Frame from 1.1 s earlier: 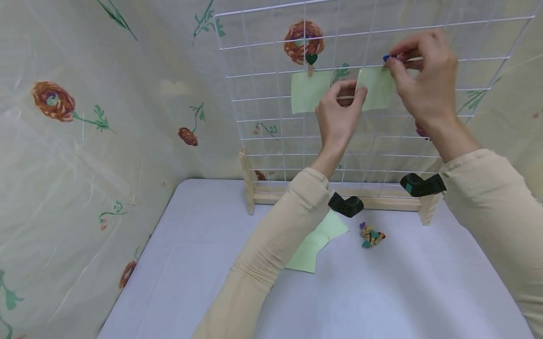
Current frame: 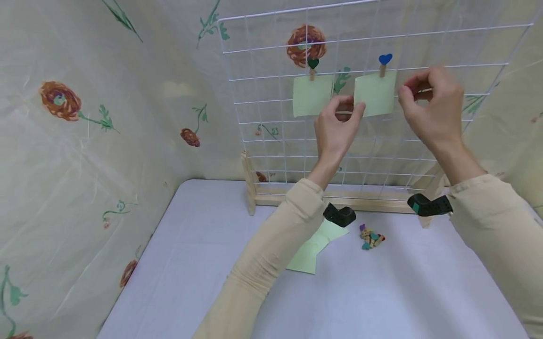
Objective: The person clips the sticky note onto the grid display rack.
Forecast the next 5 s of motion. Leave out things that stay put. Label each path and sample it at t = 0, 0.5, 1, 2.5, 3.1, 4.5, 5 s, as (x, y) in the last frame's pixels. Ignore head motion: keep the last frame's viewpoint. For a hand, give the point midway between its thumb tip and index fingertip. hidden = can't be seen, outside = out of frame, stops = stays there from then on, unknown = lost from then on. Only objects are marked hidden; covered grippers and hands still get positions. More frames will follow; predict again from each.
left hand: (364, 108) (363, 115) (360, 127) (330, 164) (315, 183) (291, 208) (290, 210)
right hand: (404, 92) (404, 108) (401, 131) (390, 182) (383, 204) (386, 227) (384, 230)

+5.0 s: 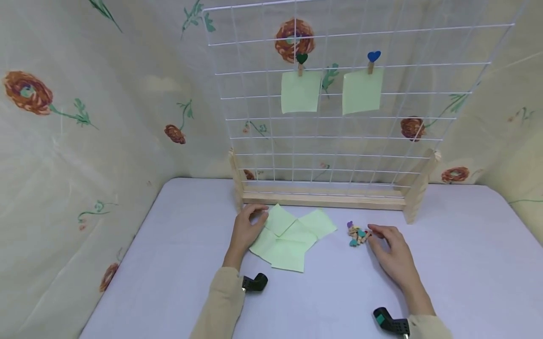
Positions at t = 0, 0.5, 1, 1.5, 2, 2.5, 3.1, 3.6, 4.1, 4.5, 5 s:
light green sticky note: (280, 220) (280, 220) (279, 220) (278, 220) (277, 218) (272, 215) stops
left hand: (279, 208) (280, 209) (281, 212) (281, 211) (277, 207) (272, 204) stops

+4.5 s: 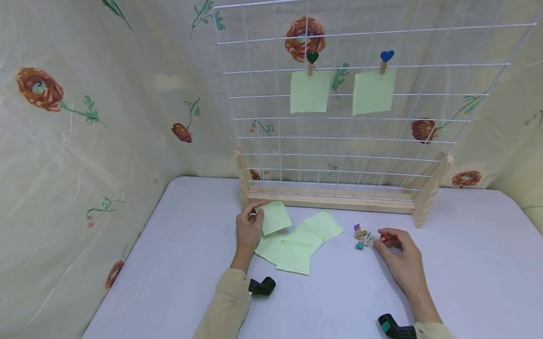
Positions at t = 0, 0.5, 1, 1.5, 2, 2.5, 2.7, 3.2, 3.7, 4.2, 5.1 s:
light green sticky note: (275, 218) (277, 217) (278, 216) (277, 214) (272, 200) (276, 182) (274, 176) (273, 173) (269, 160) (271, 154) (272, 152)
red heart clothespin: (380, 239) (382, 238) (382, 239) (380, 239) (375, 236) (374, 228) (371, 226) (348, 209) (337, 192) (327, 181) (320, 158)
left hand: (275, 204) (275, 202) (273, 201) (275, 200) (274, 189) (274, 177) (273, 173) (273, 168) (272, 162) (274, 158) (275, 157)
right hand: (380, 231) (381, 231) (382, 230) (380, 231) (377, 230) (379, 223) (376, 221) (357, 206) (348, 190) (339, 179) (330, 158)

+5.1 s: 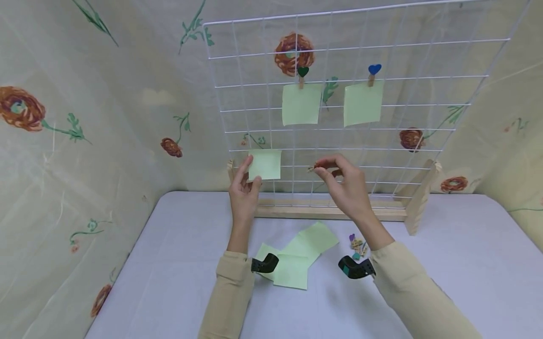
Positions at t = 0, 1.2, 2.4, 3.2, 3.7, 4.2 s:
red heart clothespin: (313, 169) (291, 155) (278, 149) (271, 150) stops
right hand: (322, 168) (301, 154) (288, 149) (281, 151) stops

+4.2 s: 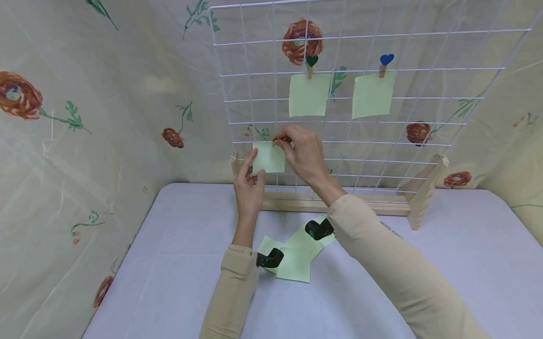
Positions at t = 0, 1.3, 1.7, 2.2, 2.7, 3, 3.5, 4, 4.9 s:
left hand: (272, 161) (273, 161) (273, 161) (275, 163) (278, 167) (281, 169) (285, 173) (287, 180) (306, 199)
right hand: (285, 142) (284, 141) (286, 142) (293, 146) (301, 164) (305, 177) (319, 195) (336, 211) (365, 228)

